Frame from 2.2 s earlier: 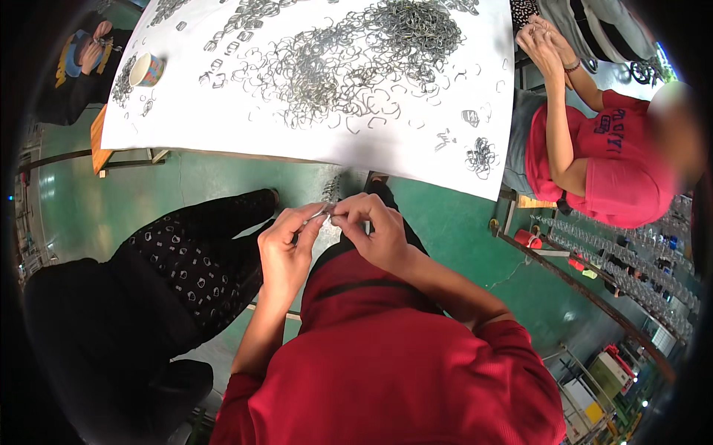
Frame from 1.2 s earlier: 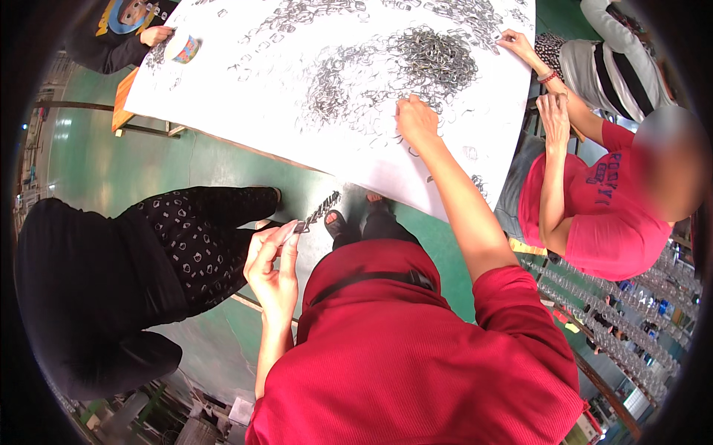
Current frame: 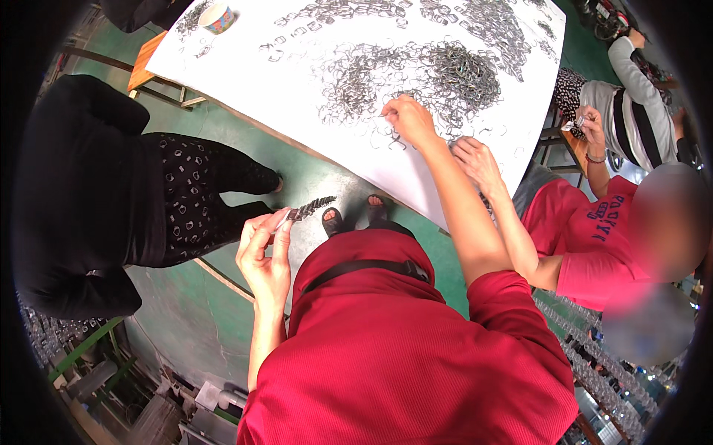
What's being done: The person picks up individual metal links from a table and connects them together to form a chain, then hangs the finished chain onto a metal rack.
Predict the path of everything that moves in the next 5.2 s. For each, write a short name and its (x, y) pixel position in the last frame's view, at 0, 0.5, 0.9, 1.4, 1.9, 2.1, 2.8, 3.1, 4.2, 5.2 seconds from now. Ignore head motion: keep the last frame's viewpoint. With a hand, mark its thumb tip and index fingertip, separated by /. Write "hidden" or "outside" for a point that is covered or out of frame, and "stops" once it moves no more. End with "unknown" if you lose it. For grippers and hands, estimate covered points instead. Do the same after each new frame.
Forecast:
long chain of metal buckles and hooks: (309, 208) (313, 202) (308, 207) (289, 249) (238, 334) (215, 377) outside outside outside (255, 443)
curved wire hook: hidden hidden (307, 169) (233, 315) (200, 442) outside hidden hidden hidden hidden
left hand: (289, 225)/(286, 211) (283, 222)/(280, 209) (271, 240)/(264, 230) (255, 329)/(241, 330) (266, 429)/(257, 432) (283, 439)/(275, 442) outside (307, 438)/(302, 443) (305, 417)/(303, 421) (280, 388)/(283, 390)
right hand: (391, 118)/(387, 116) (397, 118)/(394, 116) (316, 170)/(315, 166) (238, 317)/(241, 312) (201, 442)/(199, 439) outside unknown

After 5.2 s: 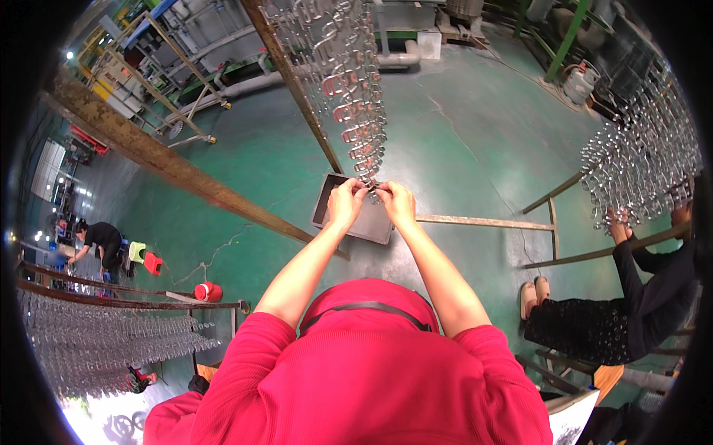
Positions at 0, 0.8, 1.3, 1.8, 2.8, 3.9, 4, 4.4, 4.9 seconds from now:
long chain of metal buckles and hooks: (359, 117) (346, 87) (346, 87) (346, 87) hidden hidden hidden hidden hidden
short chain of metal buckles and hooks: hidden (373, 253) (314, 300) (323, 326) (341, 375) outside outside outside (368, 443)
left hand: (365, 191)/(360, 187) (343, 304)/(340, 302) (276, 274)/(274, 274) (111, 354)/(95, 317) outside outside outside outside outside
right hand: (379, 191)/(383, 188) (377, 253)/(378, 248) (316, 296)/(317, 290) (271, 302)/(271, 296) (334, 372)/(330, 371) outside outside outside (365, 439)/(360, 439)

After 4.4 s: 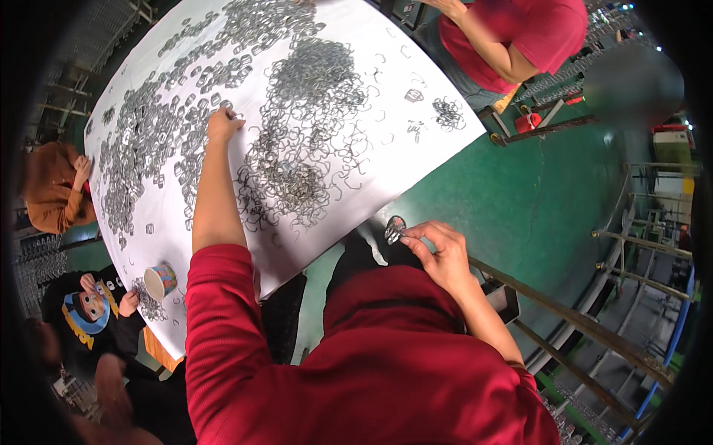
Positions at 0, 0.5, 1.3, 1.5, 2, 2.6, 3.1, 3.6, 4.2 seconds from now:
short chain of metal buckles and hooks: (394, 230) (418, 235) (413, 217) (406, 214) (400, 218) (401, 214) (402, 211) (403, 202) (414, 209)
silver metal buckle: (233, 115) (226, 125) (411, 216) hidden hidden hidden hidden hidden hidden
silver metal buckle: hidden hidden hidden hidden hidden hidden hidden (221, 102) (410, 207)
left hand: (242, 122)/(231, 116) (233, 124)/(222, 131) (410, 221)/(409, 210) (401, 222)/(400, 211) (395, 227)/(396, 215) (402, 228)/(399, 211) (241, 108)/(231, 111) (231, 100)/(225, 101) (407, 216)/(407, 204)
right hand: (407, 240)/(410, 236) (427, 239)/(430, 234) (420, 222)/(419, 213) (415, 189)/(410, 177) (389, 158)/(391, 155) (410, 212)/(412, 203) (426, 212)/(435, 209) stops

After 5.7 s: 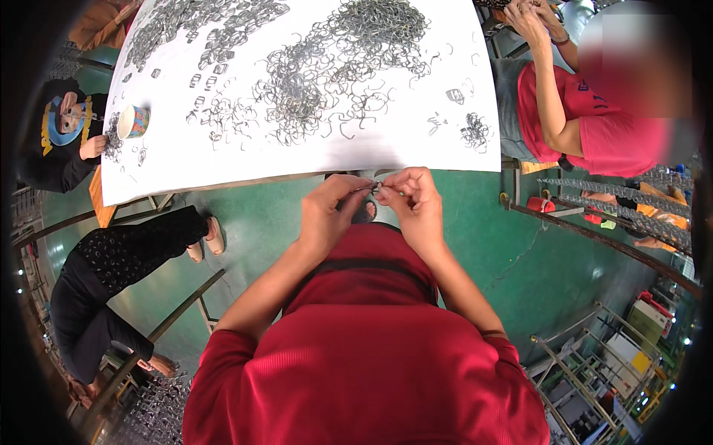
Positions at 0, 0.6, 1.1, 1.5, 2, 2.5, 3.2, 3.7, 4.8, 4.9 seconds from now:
short chain of metal buckles and hooks: (374, 190) (377, 182) (375, 177) (370, 176) (366, 183) (362, 176) (368, 176) (372, 175) (366, 176) (364, 179)
silver metal buckle: hidden hidden (289, 50) (367, 173) hidden hidden hidden hidden hidden hidden
curved wire hook: hidden hidden hidden hidden (386, 90) (392, 149) (374, 174) hidden hidden hidden
left hand: (363, 193)/(367, 180) (256, 35)/(250, 29) (288, 48)/(286, 47) (355, 177)/(357, 165) (350, 187)/(352, 177) (347, 182)/(349, 172) (355, 185)/(359, 173) (257, 33)/(251, 30) (353, 184)/(361, 171) (354, 185)/(361, 172)
right hand: (385, 190)/(395, 183) (402, 203)/(419, 206) (392, 192)/(405, 194) (384, 187)/(393, 188) (399, 103)/(394, 95) (396, 150)/(398, 150) (384, 185)/(388, 181) (386, 190)/(391, 185) (383, 174)/(384, 168) (388, 163)/(389, 158)

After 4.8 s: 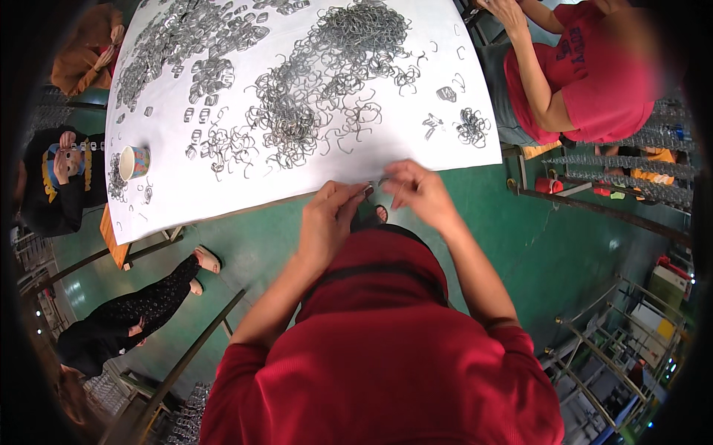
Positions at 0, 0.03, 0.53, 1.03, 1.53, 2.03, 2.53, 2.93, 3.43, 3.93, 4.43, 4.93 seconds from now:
short chain of metal buckles and hooks: (369, 189) (367, 192) (368, 195) (371, 186) (362, 185) (360, 184) (352, 183) (358, 187) (355, 189) (358, 200) (365, 200) (363, 195)
silver metal buckle: hidden hidden hidden hidden (218, 101) (317, 134) (347, 181) hidden hidden hidden hidden hidden
curved wire hook: hidden hidden hidden hidden hidden hidden hidden hidden (378, 129) (367, 185) (389, 207) hidden
silver metal buckle: hidden hidden hidden hidden hidden hidden hidden hidden hidden hidden (195, 121) (271, 128)
left hand: (358, 199)/(363, 185) (358, 200)/(363, 186) (360, 203)/(366, 189) (361, 199)/(364, 181) (230, 99)/(218, 99) (303, 135)/(307, 130) (343, 186)/(346, 178) (349, 194)/(350, 185) (348, 198)/(350, 189) (351, 204)/(352, 197) (210, 115)/(199, 121) (272, 131)/(270, 122)
right hand: (385, 184)/(386, 177) (389, 172)/(390, 166) (370, 117)/(373, 113) (379, 186)/(389, 182) (386, 194)/(399, 196) (376, 189)/(385, 191) (366, 190)/(376, 189) (384, 162)/(388, 158) (382, 129)/(388, 126) (374, 192)/(385, 186) (395, 214)/(410, 215) (381, 203)/(391, 206)

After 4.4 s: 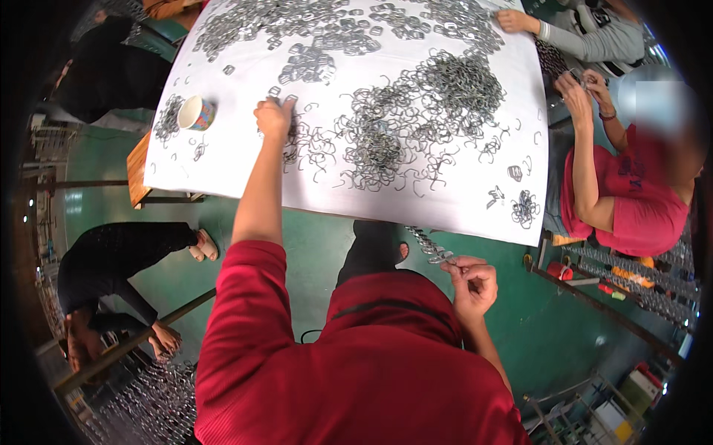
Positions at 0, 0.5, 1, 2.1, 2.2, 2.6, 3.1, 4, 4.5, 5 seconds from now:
short chain of metal buckles and hooks: (430, 247) (428, 242) (424, 241) (406, 243) (410, 243) (408, 251) (406, 243) (408, 247) (396, 247) (403, 242)
silver metal buckle: (274, 101) (360, 146) (420, 239) hidden hidden hidden hidden hidden hidden hidden
silver metal buckle: hidden hidden hidden hidden hidden hidden (264, 121) (404, 245) hidden hidden
left hand: (292, 102)/(278, 103) (361, 149)/(360, 139) (418, 245)/(418, 237) (399, 248)/(399, 239) (400, 249)/(400, 240) (318, 171)/(318, 164) (270, 124)/(262, 118) (399, 249)/(403, 242) (388, 250)/(391, 241) (387, 247)/(388, 240)
right hand: (451, 268)/(465, 274) (441, 253)/(449, 259) (429, 251)/(436, 250) (434, 245)/(446, 233) (427, 250)/(441, 239) (427, 259)/(445, 261) (427, 260)/(442, 261) (412, 254)/(418, 248) (402, 180)/(406, 178) (415, 241)/(422, 236)

